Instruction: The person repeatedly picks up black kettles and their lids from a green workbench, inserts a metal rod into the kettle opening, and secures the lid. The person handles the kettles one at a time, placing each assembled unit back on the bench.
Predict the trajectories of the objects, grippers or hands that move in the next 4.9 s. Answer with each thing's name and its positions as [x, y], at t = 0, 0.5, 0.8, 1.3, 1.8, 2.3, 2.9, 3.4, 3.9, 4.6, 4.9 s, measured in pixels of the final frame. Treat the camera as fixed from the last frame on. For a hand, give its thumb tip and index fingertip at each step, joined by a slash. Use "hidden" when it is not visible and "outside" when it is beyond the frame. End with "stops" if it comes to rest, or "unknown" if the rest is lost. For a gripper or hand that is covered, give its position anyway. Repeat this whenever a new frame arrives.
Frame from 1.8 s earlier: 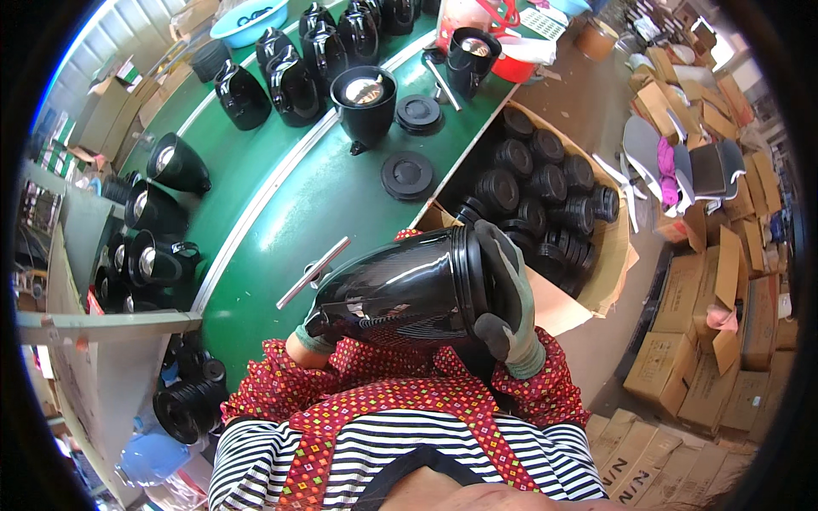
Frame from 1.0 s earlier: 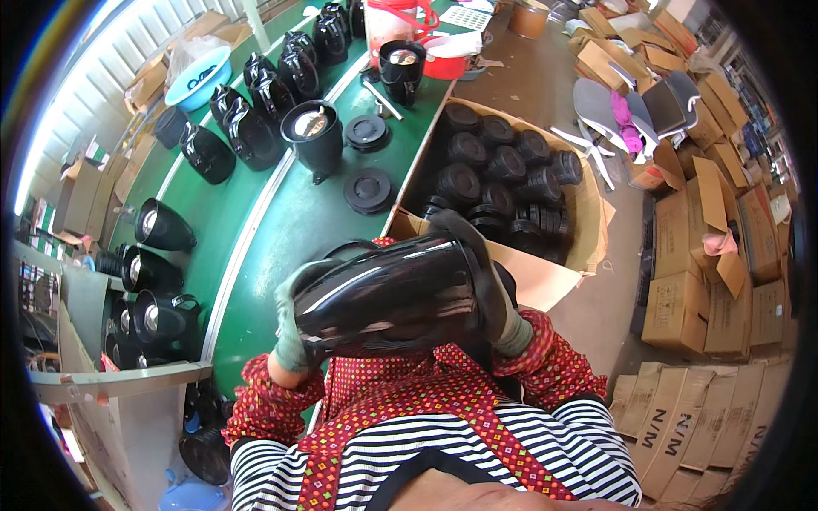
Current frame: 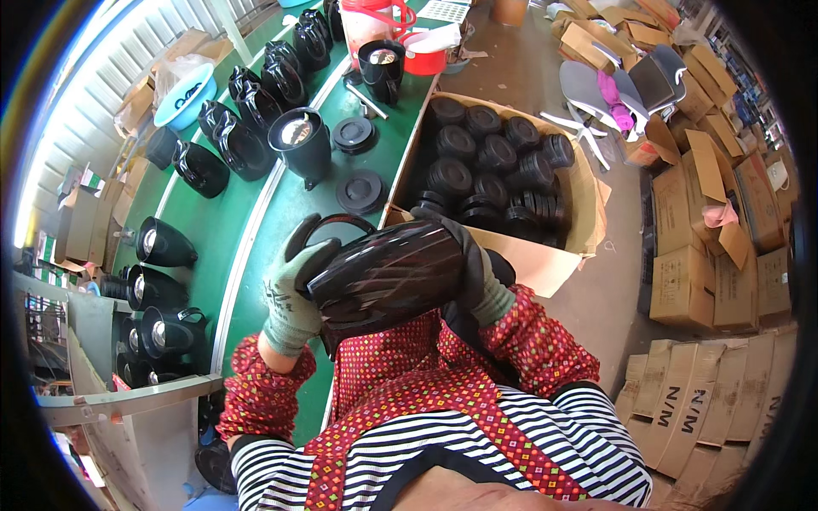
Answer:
glossy black kettle: [386, 277] [358, 328] [358, 314] [344, 289] [363, 290] [353, 279] [427, 332] [411, 291] [461, 294] [437, 317] [425, 329]
metal T-handle rod tool: [289, 309] [289, 309] [289, 309] [289, 309] [289, 309] [289, 309] [289, 309] [354, 250] [405, 239] [399, 270] [397, 281]
round black lid: [460, 259] [418, 317] [429, 297] [390, 275] hidden hidden [415, 294] [407, 274] stops
left hand: [344, 286]/[330, 246] [378, 325]/[385, 277] [325, 300]/[352, 275] [320, 275]/[317, 249] [371, 345]/[368, 278] [367, 319]/[348, 283] [306, 335]/[279, 291] [343, 289]/[337, 242] [456, 314]/[478, 274] [464, 301]/[452, 230] [391, 310]/[382, 252]
right hand: [461, 229]/[418, 210] [447, 394]/[374, 327] [434, 360]/[409, 292] [403, 303]/[398, 242] [416, 327]/[374, 285] [430, 289]/[426, 235] [412, 311]/[417, 274] [397, 245]/[367, 211] [403, 267]/[388, 254] [396, 284]/[385, 267] [406, 291]/[412, 263]

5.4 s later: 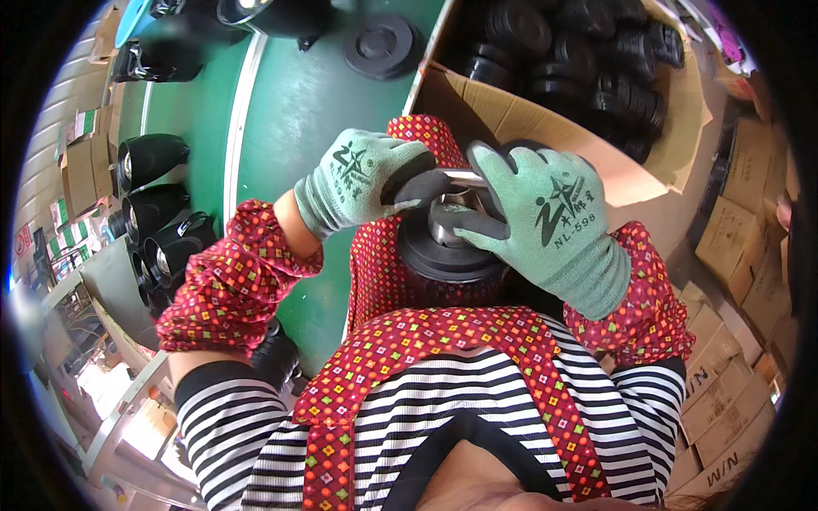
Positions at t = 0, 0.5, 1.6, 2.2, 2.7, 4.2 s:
glossy black kettle: [455, 271] [460, 265] [194, 65] stops
glossy black kettle: [151, 160] [151, 160] [151, 160] [159, 168] [323, 192] [398, 199]
metal T-handle rod tool: [454, 180] [337, 182] [313, 210] stops
round black lid: [451, 243] [459, 209] hidden hidden hidden hidden
left hand: [406, 199]/[420, 160] [332, 207]/[320, 197] [180, 86]/[159, 108] [191, 174]/[170, 169] [282, 251]/[222, 216] [370, 186]/[371, 157]
right hand: [449, 218]/[483, 166] [468, 264]/[472, 203] [379, 182]/[367, 153] [340, 164]/[325, 107] [396, 163]/[368, 122] [476, 260]/[475, 93]

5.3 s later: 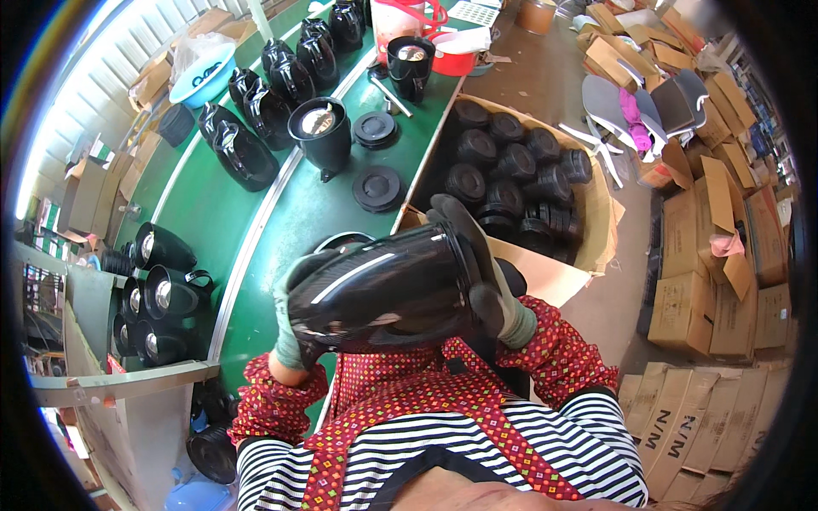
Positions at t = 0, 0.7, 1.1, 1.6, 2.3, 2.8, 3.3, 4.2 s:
glossy black kettle: [381, 291] [400, 305] [404, 317] [395, 300] [400, 280] [422, 275] [455, 313] [441, 312]
metal T-handle rod tool: hidden hidden hidden hidden hidden hidden [325, 280] [420, 252]
round black lid: [467, 271] [478, 281] [483, 296] [474, 286] [474, 275] [500, 255] [464, 268] [441, 303]
left hand: [355, 307]/[338, 257] [356, 311]/[324, 261] [362, 317]/[342, 271] [352, 309]/[343, 266] [351, 268]/[349, 232] [377, 259]/[367, 236] [338, 302]/[315, 263] [409, 290]/[415, 238]
right hand: [478, 262]/[441, 199] [469, 221]/[412, 238] [473, 230]/[418, 234] [481, 234]/[421, 235] [470, 247]/[444, 227] [498, 253]/[469, 239] [472, 278]/[466, 254] [414, 258]/[399, 244]

